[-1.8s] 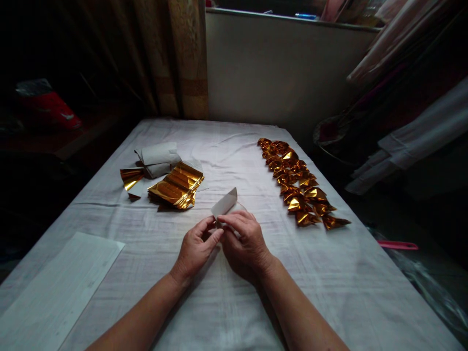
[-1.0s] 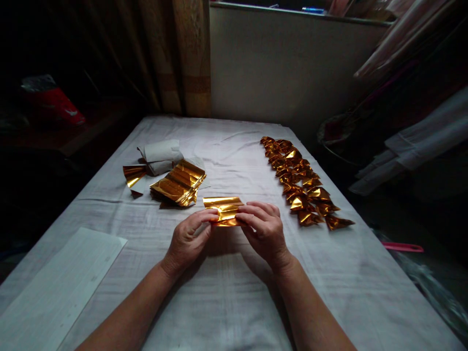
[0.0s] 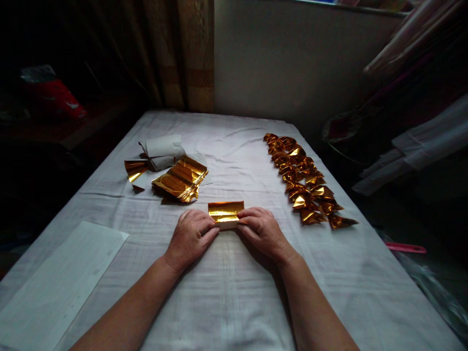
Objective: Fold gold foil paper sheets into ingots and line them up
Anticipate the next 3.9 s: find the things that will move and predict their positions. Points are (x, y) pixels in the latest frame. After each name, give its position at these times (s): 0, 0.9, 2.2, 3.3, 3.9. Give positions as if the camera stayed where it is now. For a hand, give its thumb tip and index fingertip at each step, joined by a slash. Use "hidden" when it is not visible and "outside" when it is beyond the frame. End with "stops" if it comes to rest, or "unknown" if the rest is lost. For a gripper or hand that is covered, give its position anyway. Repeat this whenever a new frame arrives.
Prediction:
left hand: (218, 228)/(216, 229) (232, 241)/(235, 228) (208, 229)/(210, 214) (208, 216)/(205, 199) (227, 246)/(229, 221)
right hand: (239, 224)/(236, 226) (240, 219)/(239, 215) (243, 223)/(243, 210) (246, 211)/(243, 216) (250, 211)/(246, 202)

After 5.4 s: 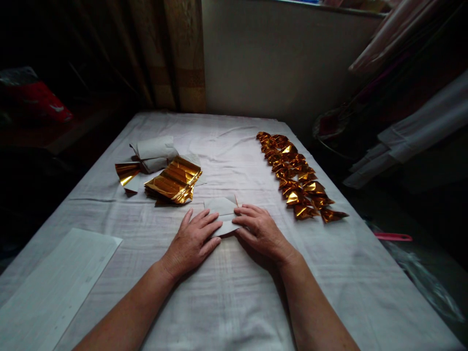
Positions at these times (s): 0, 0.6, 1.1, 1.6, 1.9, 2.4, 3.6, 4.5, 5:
left hand: (217, 239)/(223, 225) (209, 219)/(211, 207) (228, 241)/(232, 224) (228, 242)/(229, 223) (227, 242)/(229, 222) (226, 241)/(228, 220) (227, 242)/(229, 220) (206, 238)/(210, 225) (201, 236)/(206, 228)
right hand: (238, 228)/(231, 223) (233, 213)/(231, 214) (232, 212)/(231, 213) (232, 213)/(232, 214) (235, 213)/(233, 203) (232, 214)/(232, 214) stops

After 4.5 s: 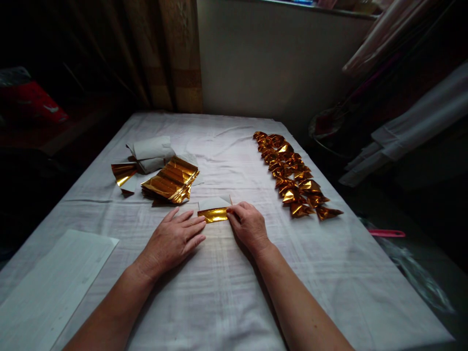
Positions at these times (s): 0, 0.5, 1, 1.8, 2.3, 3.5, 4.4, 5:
left hand: (204, 237)/(208, 224) (199, 235)/(204, 227) (202, 233)/(207, 228) (207, 226)/(209, 221) (212, 229)/(210, 223) (208, 217)/(203, 223) (210, 218)/(204, 221) (205, 217)/(206, 216)
right hand: (229, 212)/(227, 213) (229, 213)/(226, 213) (215, 221)/(216, 224) (220, 224)/(220, 218) (213, 224)/(213, 224) (217, 217)/(218, 220) (224, 217)/(224, 219) (224, 217)/(224, 220)

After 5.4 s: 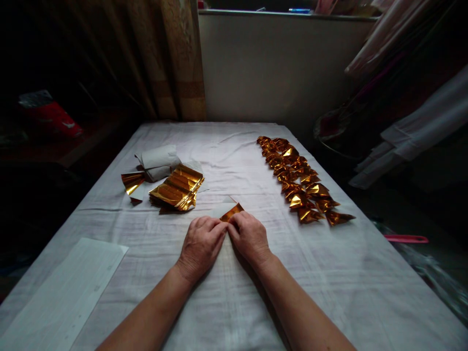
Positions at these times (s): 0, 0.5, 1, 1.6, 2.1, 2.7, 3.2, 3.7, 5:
gold foil paper sheet with white backing: (224, 214) (228, 215) (228, 211) (229, 210) (226, 224) (224, 223) stops
left hand: (224, 232)/(228, 226) (226, 233)/(230, 225) (224, 224)/(225, 218) (224, 220)/(227, 215) (220, 226)/(222, 219) (225, 227)/(224, 219) (225, 226)/(223, 219) (224, 227)/(223, 219) (213, 225)/(221, 215)
right hand: (230, 223)/(230, 226) (245, 217)/(239, 216) (244, 218)/(238, 211) (239, 217)/(234, 215) (231, 231)/(227, 229) (232, 225)/(232, 224) (233, 224)/(232, 224) (238, 222)/(234, 223) (222, 232)/(231, 228)

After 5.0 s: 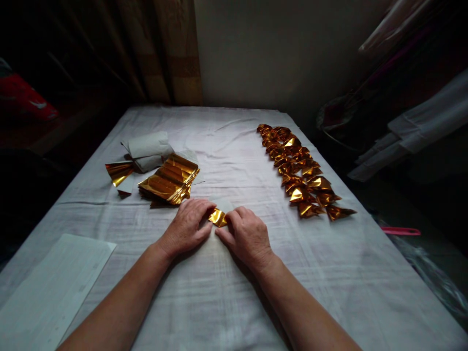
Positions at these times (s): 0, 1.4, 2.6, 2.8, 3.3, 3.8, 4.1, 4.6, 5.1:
gold foil paper sheet with white backing: (219, 217) (223, 211) (220, 208) (218, 207) (225, 210) (224, 210) (224, 211) (230, 215) (234, 216)
left hand: (209, 221)/(217, 210) (212, 210)/(211, 210) (211, 209)/(217, 205) (211, 209)/(217, 205) (220, 222)/(226, 209) (212, 232)/(216, 213) (215, 220)/(217, 211) (227, 222)/(230, 209) (228, 217)/(229, 217)
right hand: (218, 228)/(227, 224) (235, 215)/(233, 218) (220, 218)/(221, 201) (214, 226)/(216, 204) (229, 233)/(231, 210) (229, 233)/(231, 209) (230, 231)/(230, 210) (238, 228)/(234, 210) (250, 224)/(237, 208)

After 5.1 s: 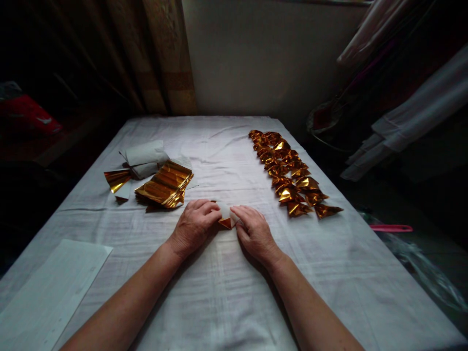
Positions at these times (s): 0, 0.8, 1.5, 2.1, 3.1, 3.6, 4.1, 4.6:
gold foil paper sheet with white backing: (225, 216) (219, 214) (220, 214) (215, 215) (219, 212) (220, 213) (217, 210) (218, 209)
left hand: (219, 218)/(221, 218) (217, 225)/(219, 212) (214, 221)/(219, 216) (216, 225)/(219, 213) (216, 227)/(223, 208) (212, 226)/(225, 207) (206, 221)/(222, 208) (202, 207)/(204, 200)
right hand: (241, 224)/(229, 209) (228, 226)/(222, 226) (224, 226)/(223, 225) (222, 221)/(222, 219) (231, 202)/(228, 193) (225, 201)/(225, 199) (228, 203)/(227, 204) (234, 224)/(227, 212)

